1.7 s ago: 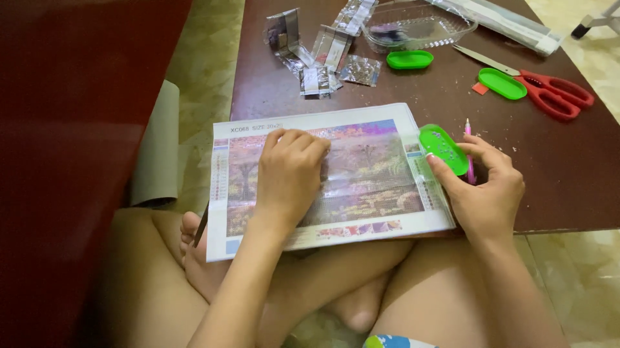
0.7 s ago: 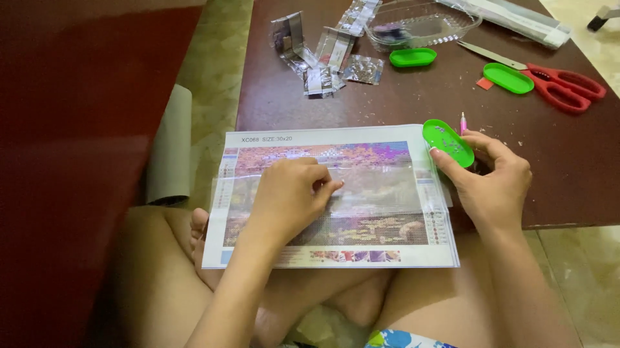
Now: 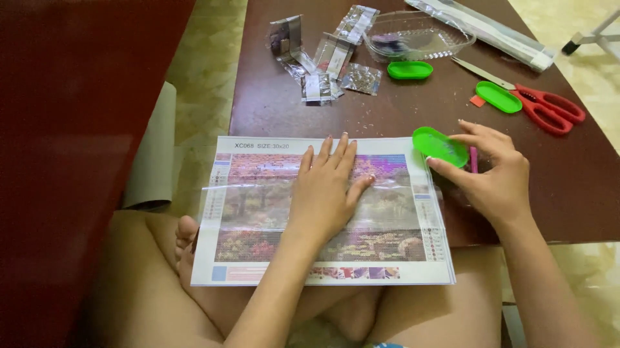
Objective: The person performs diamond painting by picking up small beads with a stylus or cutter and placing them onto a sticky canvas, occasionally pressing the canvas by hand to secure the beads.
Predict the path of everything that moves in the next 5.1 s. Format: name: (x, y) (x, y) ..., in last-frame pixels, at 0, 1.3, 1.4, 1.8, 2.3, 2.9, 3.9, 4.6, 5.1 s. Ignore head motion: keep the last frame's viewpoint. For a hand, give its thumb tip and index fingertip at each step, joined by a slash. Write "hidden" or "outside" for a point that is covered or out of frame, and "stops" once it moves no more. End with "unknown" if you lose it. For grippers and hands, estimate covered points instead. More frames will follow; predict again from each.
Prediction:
green tray with beads: (441, 147) (446, 146) (446, 146) (446, 146) (446, 149) (441, 161) stops
pink stylus pen: (474, 159) (488, 156) (492, 158) (496, 138) (478, 144) (491, 152) (425, 185) (426, 188) (421, 219)
left hand: (370, 177)/(351, 142) (359, 176)/(342, 143) (360, 176)/(342, 143) (359, 176)/(340, 145) (358, 178)/(340, 148) (359, 182)/(343, 145) (346, 186)/(331, 125) (345, 192)/(327, 126) (350, 196)/(327, 123)
right hand: (440, 163)/(460, 140) (503, 148)/(513, 157) (490, 151)/(504, 160) (500, 142)/(508, 147) (442, 160)/(469, 147) (471, 147)/(476, 142) (423, 161)/(399, 175) (420, 171)/(449, 121) (370, 218)/(407, 202)

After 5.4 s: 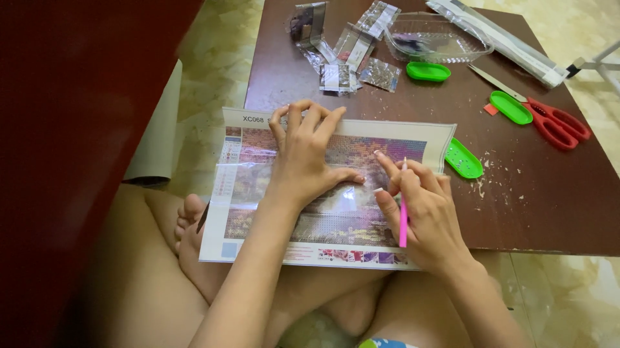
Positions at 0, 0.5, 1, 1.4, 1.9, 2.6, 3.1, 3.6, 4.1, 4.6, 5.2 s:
pink stylus pen: (404, 203) (429, 193) (527, 152) (516, 146) (511, 147) (489, 151) (449, 157) (445, 162) stops
right hand: (378, 194)/(386, 179) (406, 178)/(407, 174) (500, 136)/(488, 141) (492, 136)/(492, 152) (486, 141)/(484, 154) (458, 139)/(458, 153) (419, 153)/(422, 156) (417, 155)/(420, 159) stops

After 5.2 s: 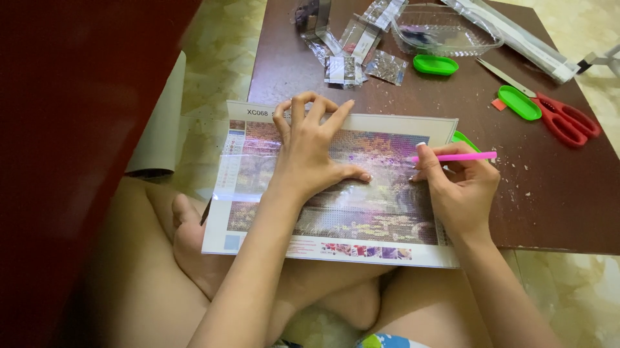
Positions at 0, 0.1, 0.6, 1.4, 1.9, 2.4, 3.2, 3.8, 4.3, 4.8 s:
pink stylus pen: (451, 158) (450, 158) (495, 160) (510, 148) (489, 153) (454, 155) (451, 154) (454, 155) (457, 156) (451, 157)
right hand: (420, 151)/(424, 157) (419, 152)/(423, 157) (469, 144)/(469, 153) (486, 136)/(488, 149) (459, 141)/(461, 149) (426, 147)/(427, 155) (423, 147)/(424, 155) (425, 147)/(426, 155) (427, 147)/(428, 154) (420, 144)/(422, 156)

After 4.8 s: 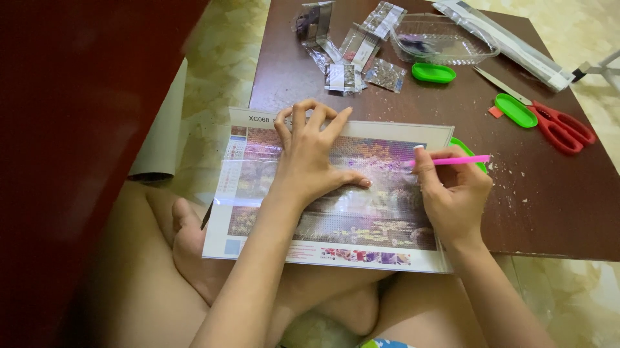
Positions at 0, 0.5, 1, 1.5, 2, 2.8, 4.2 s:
pink stylus pen: (447, 161) (534, 160) (526, 160) (529, 162) (477, 157) (455, 162) (450, 160)
right hand: (416, 149)/(419, 161) (511, 146)/(510, 159) (504, 146)/(503, 161) (505, 144)/(505, 158) (447, 145)/(447, 155) (426, 151)/(427, 164) (419, 151)/(421, 165)

